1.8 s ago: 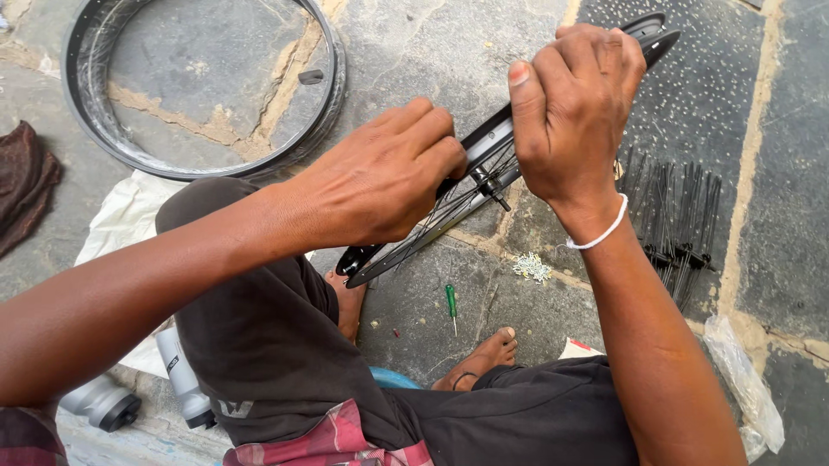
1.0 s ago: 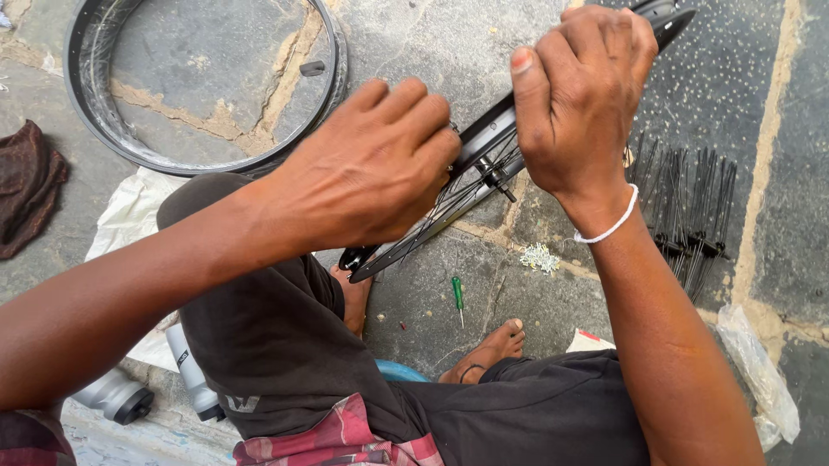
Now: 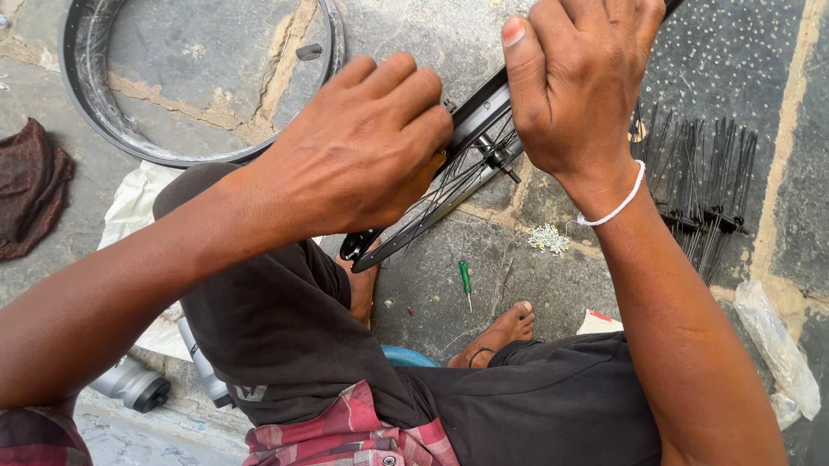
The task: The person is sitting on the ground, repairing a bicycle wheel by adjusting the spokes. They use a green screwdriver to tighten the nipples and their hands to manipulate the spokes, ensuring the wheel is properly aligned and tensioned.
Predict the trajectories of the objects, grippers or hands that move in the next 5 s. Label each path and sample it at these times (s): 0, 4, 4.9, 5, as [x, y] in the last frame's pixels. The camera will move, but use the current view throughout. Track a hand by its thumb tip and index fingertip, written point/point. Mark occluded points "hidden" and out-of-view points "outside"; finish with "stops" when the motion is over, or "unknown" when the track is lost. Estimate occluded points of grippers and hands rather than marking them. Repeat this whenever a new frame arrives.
black spoked bicycle wheel: [482, 132] [512, 105] [504, 134] [503, 139]
left hand: [425, 161]/[434, 137] [545, 152]/[551, 111] unknown
right hand: [530, 34]/[533, 58] [826, 230]/[808, 223] [581, 228]/[603, 206] [561, 232]/[583, 204]

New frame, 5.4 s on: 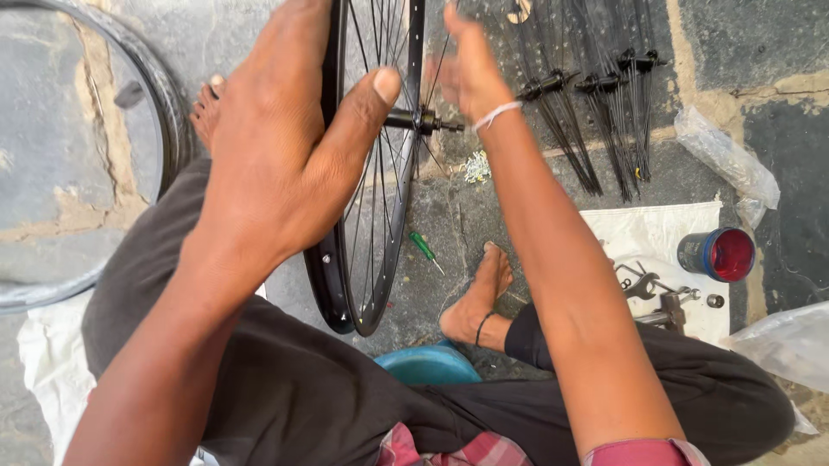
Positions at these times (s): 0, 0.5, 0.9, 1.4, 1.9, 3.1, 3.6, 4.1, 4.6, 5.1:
black spoked bicycle wheel: [382, 123] [401, 141] [388, 127] [392, 112] [390, 98] [397, 92] [396, 102] [337, 133] [317, 139] [337, 144]
left hand: [372, 88]/[343, 2] [452, 90]/[414, 22] [378, 39]/[348, 23] [423, 90]/[369, 50] [445, 123]/[393, 66] [456, 147]/[419, 63] [443, 106]/[391, 85] [373, 99]/[332, 98] [349, 142]/[313, 140] [345, 144]/[310, 146]
right hand: [457, 11]/[456, 28] [444, 163]/[456, 128] [467, 224]/[462, 177] [421, 184]/[408, 181] [412, 154]/[421, 156] [411, 110]/[414, 101] [443, 158]/[446, 146] [465, 231]/[468, 232] [365, 258]/[362, 262] [359, 258]/[357, 266]

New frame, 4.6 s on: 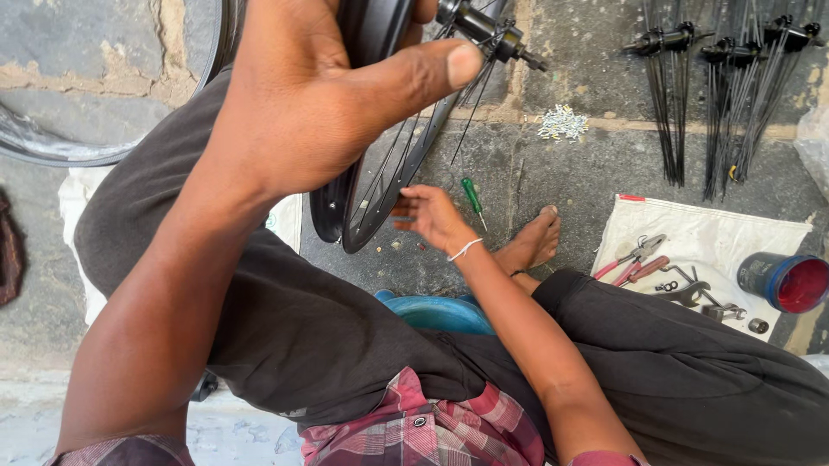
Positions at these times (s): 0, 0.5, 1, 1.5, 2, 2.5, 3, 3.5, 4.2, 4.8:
black spoked bicycle wheel: [421, 39] [412, 49] [424, 40] [410, 58] [407, 29] outside outside outside outside outside
left hand: [466, 54]/[414, 40] [457, 55]/[404, 48] [483, 67]/[432, 48] [500, 90]/[448, 48] [477, 68]/outside [369, 129]/[331, 93] [361, 161]/[349, 108] [359, 155]/[330, 125] [331, 136]/[301, 96] [380, 126]/[363, 68]
right hand: [406, 188]/[402, 192] [399, 187]/[396, 195] [426, 155]/[414, 161] [431, 139]/[407, 137] [469, 184]/[471, 185] [531, 60]/[544, 43] outside outside [489, 84]/[489, 73] [535, 76]/[535, 70]

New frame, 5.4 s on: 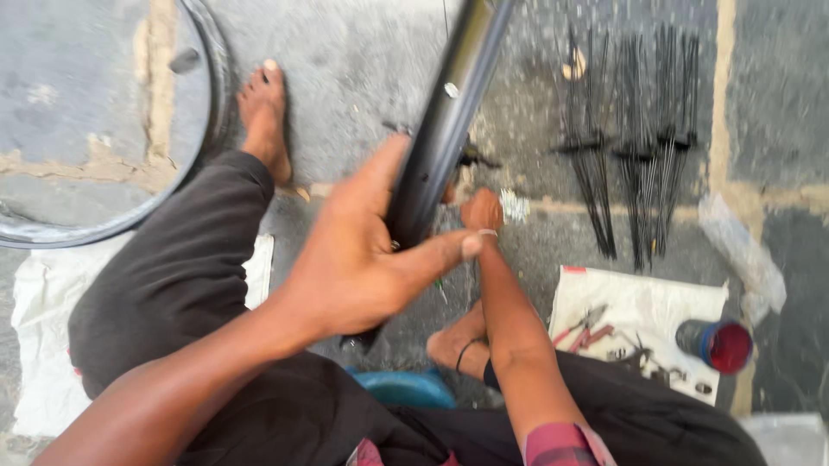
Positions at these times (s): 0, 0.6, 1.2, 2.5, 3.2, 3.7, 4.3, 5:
black spoked bicycle wheel: [438, 149] [425, 155] [399, 170] [410, 210] [454, 195] [456, 209] [453, 212] [460, 228]
left hand: [472, 241]/[443, 181] [479, 259]/[443, 212] [472, 263]/[446, 193] [404, 202]/[395, 145] [357, 181]/[359, 119] [367, 187]/[365, 123] [372, 183]/[372, 122] [383, 198]/[371, 112]
right hand: [469, 200]/[475, 203] [477, 206]/[482, 206] [578, 106]/[572, 101] [432, 193]/[379, 176] [397, 169]/[366, 203] [380, 177]/[347, 199] [402, 172]/[364, 190] [414, 220]/[403, 167]

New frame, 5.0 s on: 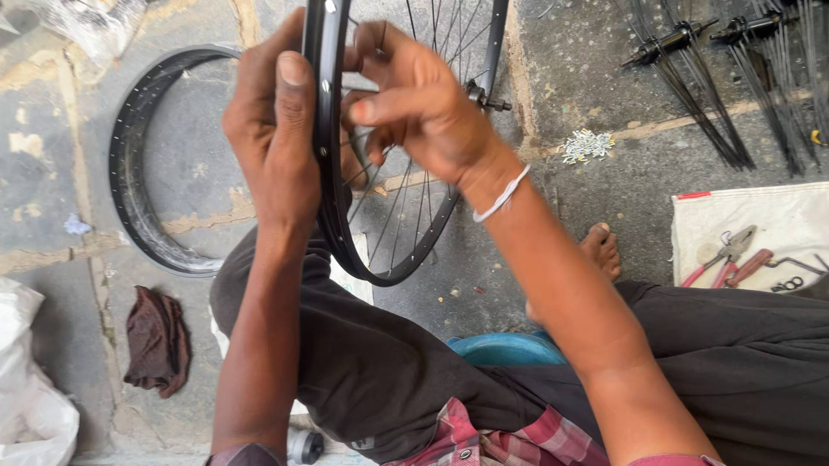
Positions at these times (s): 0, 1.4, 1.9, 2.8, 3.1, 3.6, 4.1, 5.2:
black spoked bicycle wheel: [414, 97] [350, 51] [318, 70] [356, 44] [357, 59] [421, 29] [430, 31] [411, 43]
left hand: [311, 71]/[301, 14] [425, 99]/[388, 79] [420, 105]/[374, 75] [344, 51]/outside [328, 59]/[327, 9] [311, 52]/[324, 14] [306, 59]/[314, 23] [403, 55]/[366, 38]
right hand: [353, 91]/[338, 50] [565, 58]/[553, 69] [363, 74]/[328, 20] [429, 39]/[411, 24] [393, 67]/[362, 46] [357, 72]/[340, 64] [347, 82]/[334, 85] [482, 107]/[481, 98]

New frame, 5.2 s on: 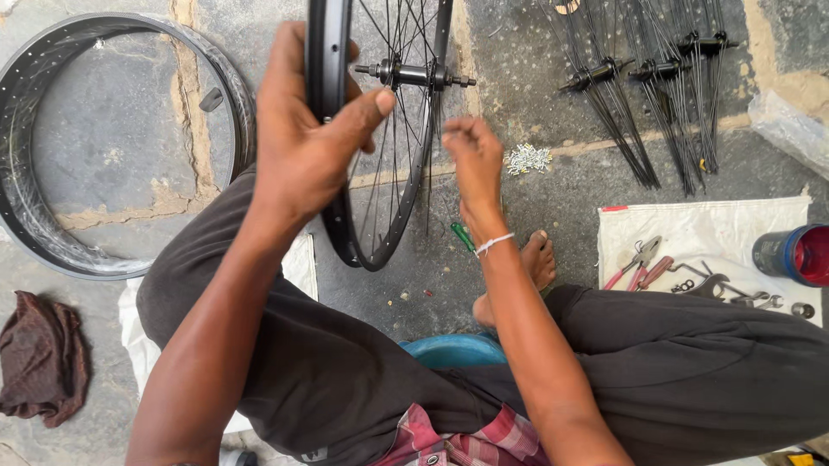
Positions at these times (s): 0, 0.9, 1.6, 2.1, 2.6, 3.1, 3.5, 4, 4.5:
black spoked bicycle wheel: [389, 78] [379, 81] [371, 67] [372, 61] [388, 72] [365, 72] [324, 88] [313, 106] [316, 106]
left hand: [381, 87]/[347, 68] [374, 87]/[332, 54] [363, 84]/[324, 47] [404, 107]/[361, 58] [419, 125]/[374, 82] [425, 118]/[389, 62] [397, 125]/[364, 73] [410, 135]/[367, 100] [405, 131]/[370, 100]
right hand: [445, 133]/[444, 125] [418, 106]/[424, 115] [421, 104]/[425, 105] [474, 68]/[468, 64] [567, 183]/[573, 177] [541, 169]/[550, 171] [381, 10]/[373, 1] [354, 82]/[329, 13] [367, 89]/[357, 73]

